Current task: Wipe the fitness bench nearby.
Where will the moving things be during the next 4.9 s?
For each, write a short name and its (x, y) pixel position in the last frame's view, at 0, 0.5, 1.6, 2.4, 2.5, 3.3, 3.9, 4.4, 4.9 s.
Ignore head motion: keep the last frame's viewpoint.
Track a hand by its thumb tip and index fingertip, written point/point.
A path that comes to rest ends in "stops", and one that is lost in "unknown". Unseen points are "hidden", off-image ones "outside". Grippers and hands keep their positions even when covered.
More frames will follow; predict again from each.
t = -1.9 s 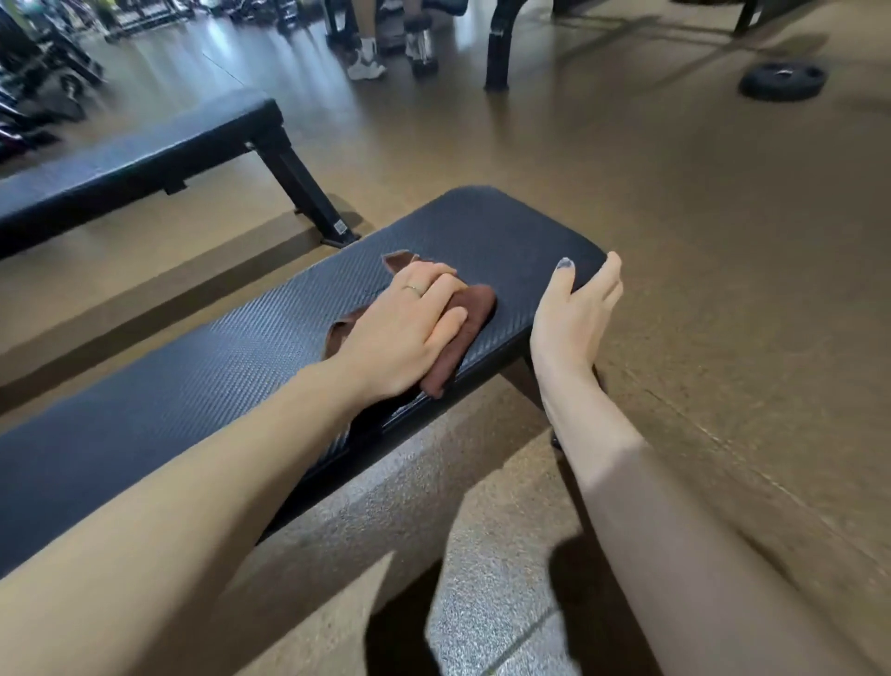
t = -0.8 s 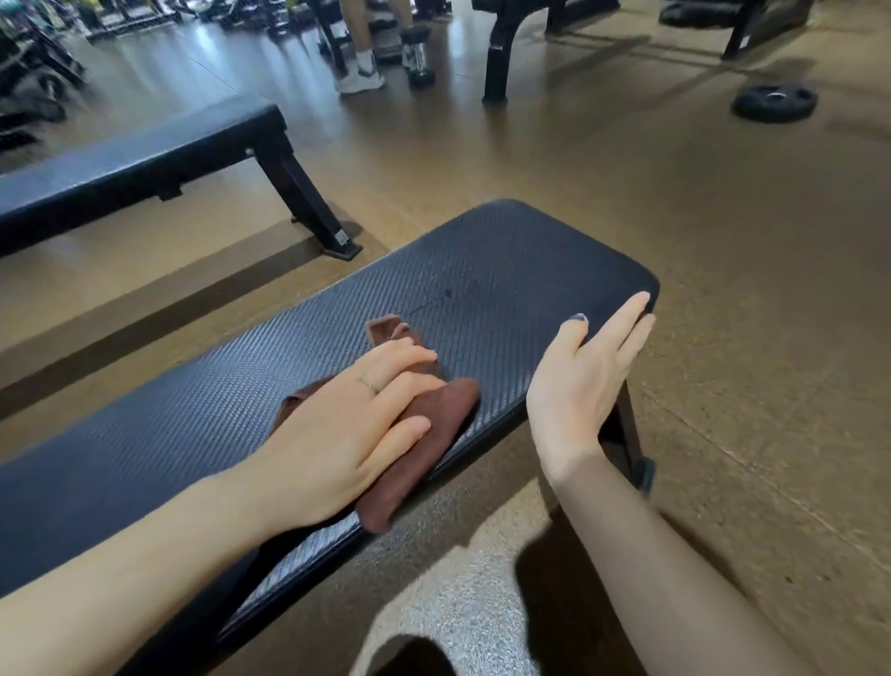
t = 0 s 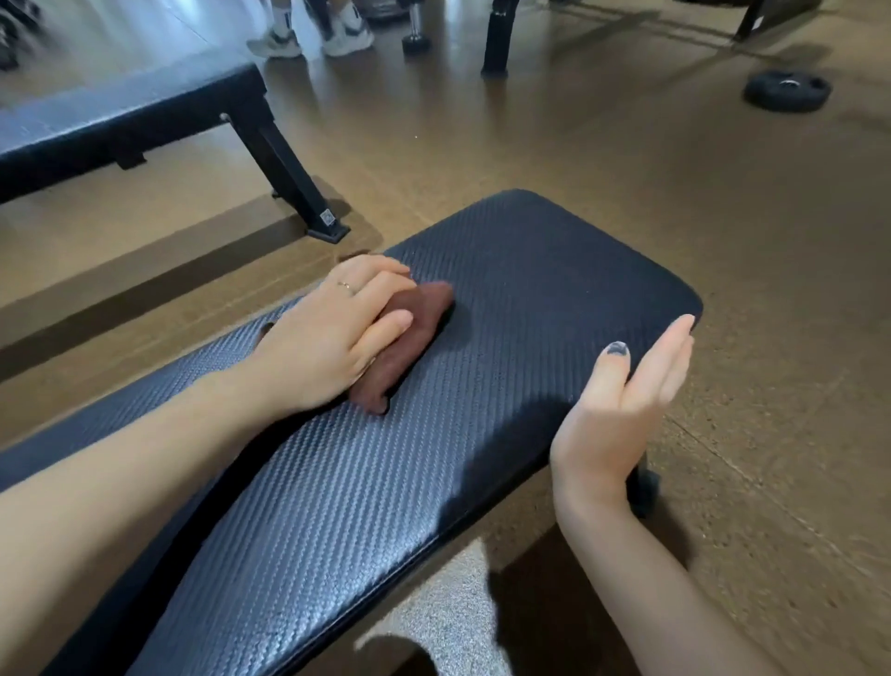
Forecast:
brown cleaning cloth: (394, 328) (320, 281) (600, 321) (665, 287) (663, 291) (557, 387) (563, 245) (491, 256) (445, 275)
left hand: (406, 316)/(411, 300) (321, 269)/(325, 270) (632, 319)/(618, 297) (693, 261)/(668, 256) (683, 274)/(665, 263) (597, 449)/(606, 397) (568, 229)/(561, 221) (499, 234)/(490, 224) (452, 255)/(442, 249)
right hand: (622, 350)/(686, 322) (626, 350)/(686, 314) (676, 352)/(703, 312) (706, 346)/(697, 309) (711, 344)/(699, 309) (717, 334)/(687, 320) (681, 313)/(700, 307) (626, 323)/(704, 313) (631, 323)/(704, 313)

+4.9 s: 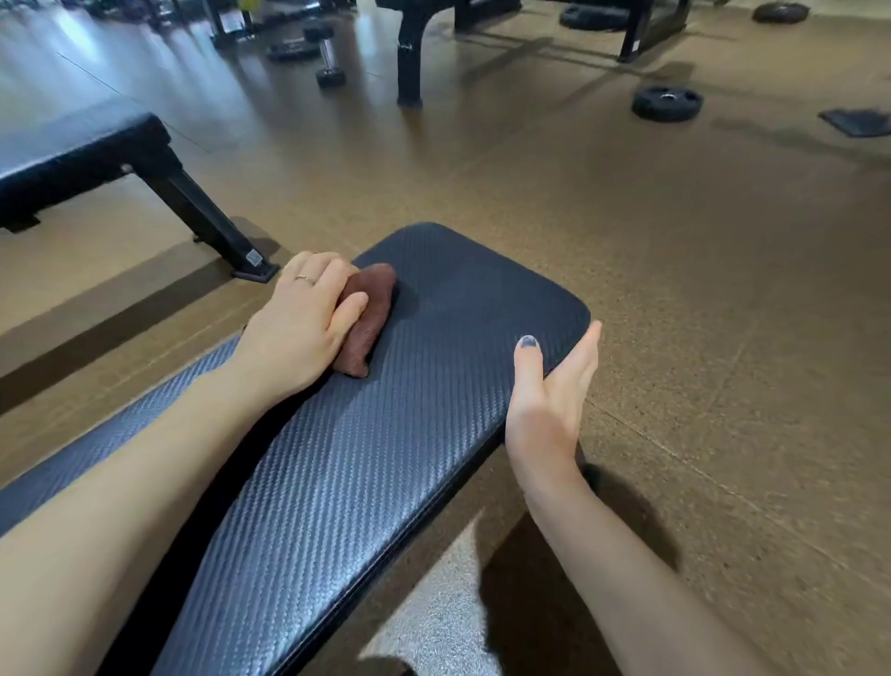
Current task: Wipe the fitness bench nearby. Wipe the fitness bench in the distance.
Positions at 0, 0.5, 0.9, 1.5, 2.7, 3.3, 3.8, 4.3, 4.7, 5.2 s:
brown cleaning cloth: (359, 314) (437, 249) (492, 395) hidden outside outside outside (72, 77) (87, 109) (58, 114)
left hand: (362, 294)/(354, 288) (443, 223)/(428, 225) (504, 321)/(487, 362) unknown
right hand: (529, 340)/(595, 320) (530, 340)/(595, 319) (593, 285)/(571, 266) unknown

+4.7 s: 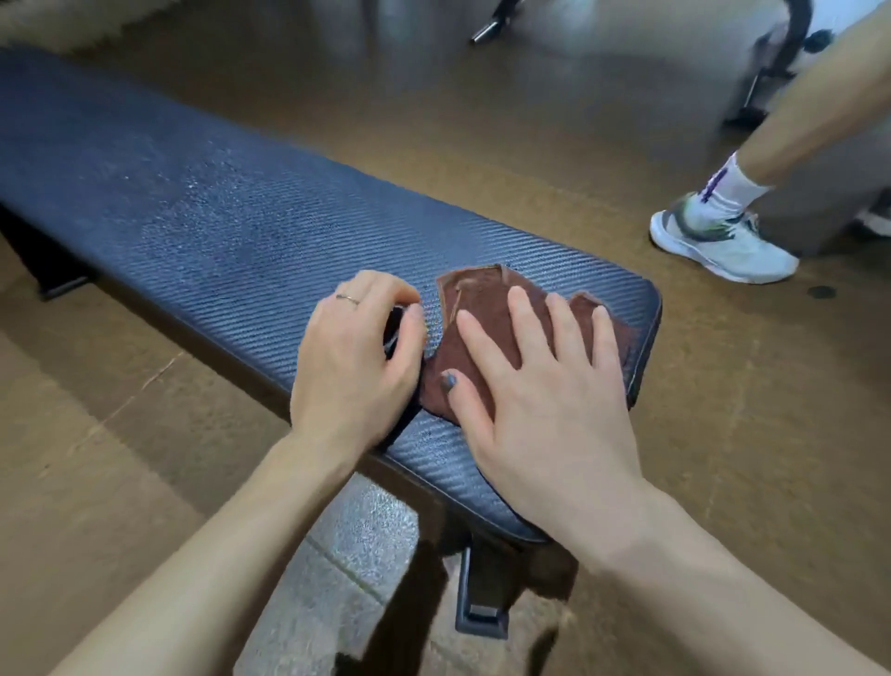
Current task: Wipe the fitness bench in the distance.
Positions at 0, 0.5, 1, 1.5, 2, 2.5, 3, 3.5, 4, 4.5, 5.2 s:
brown cleaning cloth: (508, 334) (504, 253) (534, 321) (517, 399) (461, 401) (361, 368) (330, 206) (453, 231) (360, 335) (442, 387) (440, 220)
left hand: (408, 308)/(410, 312) (409, 312)/(414, 320) (412, 320)/(415, 332) (414, 326)/(418, 334) (322, 274)/(328, 277) (300, 263)/(323, 274) (249, 233)/(264, 235) (259, 245)/(265, 241) (253, 253)/(259, 241) (248, 247)/(263, 240) (167, 206)/(183, 218)
right hand: (465, 377)/(479, 325) (500, 256)/(502, 231) (530, 333)/(536, 300) (502, 421)/(519, 376) (412, 439)/(430, 383) (331, 407)/(343, 355) (316, 212)/(320, 196) (423, 236)/(452, 214) (320, 365)/(354, 327) (402, 425)/(432, 380) (431, 209)/(455, 206)

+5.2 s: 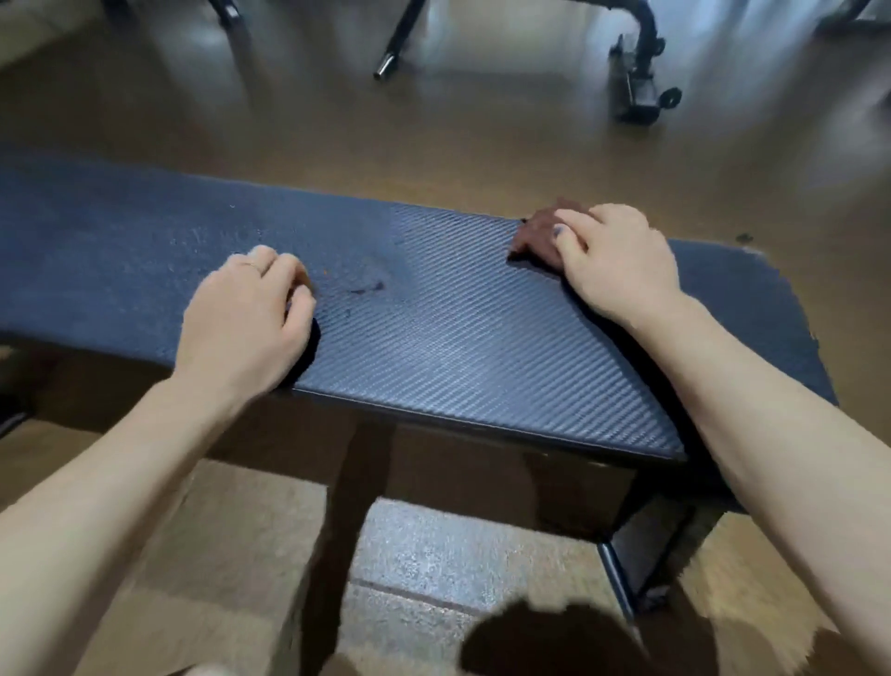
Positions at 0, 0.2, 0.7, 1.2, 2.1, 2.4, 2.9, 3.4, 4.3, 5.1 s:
brown cleaning cloth: (557, 237) (466, 224) (443, 228) (246, 198) (300, 300) (367, 302) (340, 236) (248, 298) (153, 312) (238, 348)
left hand: (297, 282)/(297, 292) (279, 282)/(287, 290) (273, 292)/(276, 302) (172, 297)/(169, 265) (165, 310)/(171, 274) (171, 313)/(171, 275) (160, 315)/(161, 274) (160, 310)/(163, 272) (48, 295)/(47, 260) (15, 300)/(1, 266)
right hand: (562, 227)/(558, 222) (467, 210)/(474, 205) (437, 228)/(444, 209) (228, 211)/(225, 200) (291, 320)/(298, 287) (327, 313)/(364, 279) (339, 240)/(351, 225) (218, 324)/(238, 288) (159, 347)/(159, 310) (237, 387)/(239, 335)

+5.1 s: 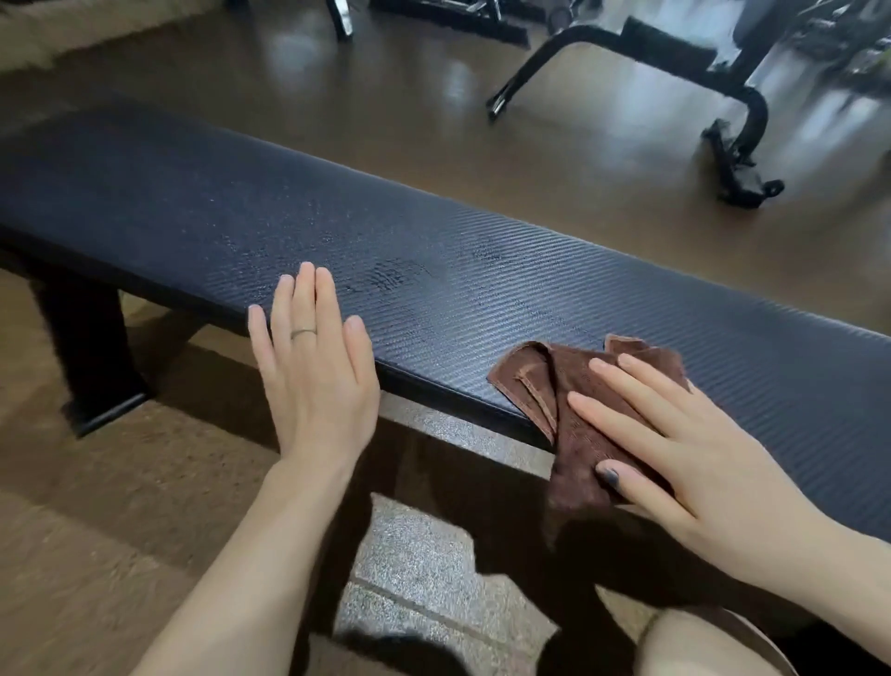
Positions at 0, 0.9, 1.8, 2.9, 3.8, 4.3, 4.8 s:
brown cleaning cloth: (585, 411) (505, 306) (561, 241) (378, 260) (412, 246) (545, 242) (517, 242)
left hand: (340, 314)/(309, 271) (333, 320)/(306, 271) (331, 320)/(323, 280) (333, 328)/(310, 276) (331, 329)/(308, 277) (337, 330)/(311, 284) (227, 252)/(214, 207)
right hand: (599, 458)/(571, 393) (513, 314)/(486, 286) (561, 224)/(552, 214) (382, 276)/(371, 249) (427, 250)/(408, 232) (540, 239)/(533, 224) (519, 242)/(529, 229)

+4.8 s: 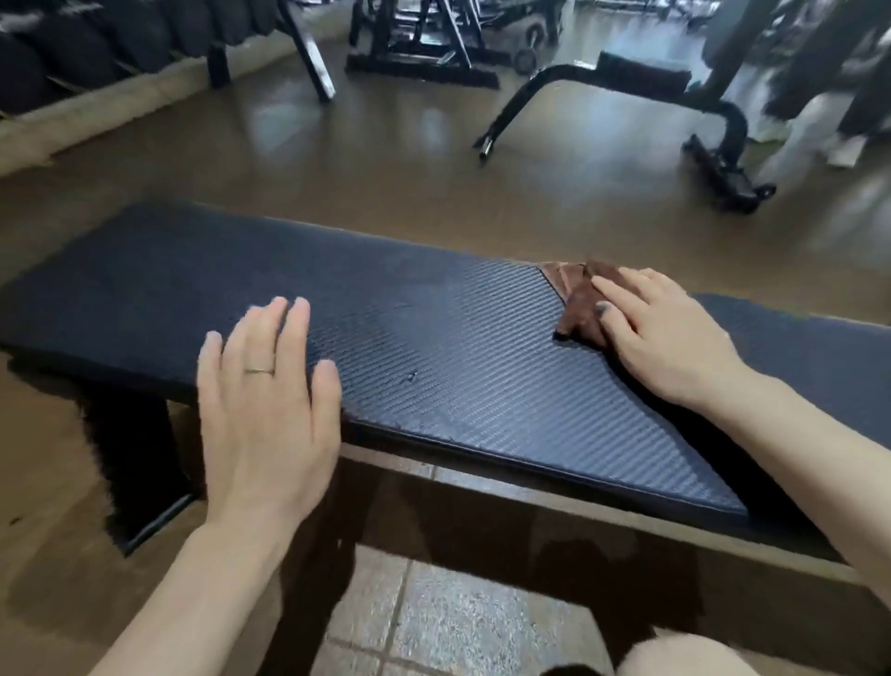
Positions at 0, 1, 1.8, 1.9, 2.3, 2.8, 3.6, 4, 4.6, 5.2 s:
brown cleaning cloth: (592, 300) (423, 343) (295, 360) (259, 349) (432, 392) (256, 353) (292, 257) (385, 271) (428, 260) (255, 224)
left hand: (315, 360)/(290, 311) (277, 399)/(255, 331) (265, 441)/(227, 343) (248, 444)/(200, 342) (221, 431)/(207, 335) (234, 434)/(180, 336) (246, 437)/(178, 341) (262, 434)/(186, 344) (257, 432)/(181, 347) (264, 438)/(189, 347)
right hand: (603, 302)/(596, 282) (393, 359)/(411, 322) (274, 392)/(297, 354) (242, 392)/(256, 343) (393, 409)/(427, 372) (251, 380)/(257, 338) (294, 250)/(293, 241) (377, 264)/(373, 250) (428, 250)/(421, 239) (248, 216)/(269, 226)

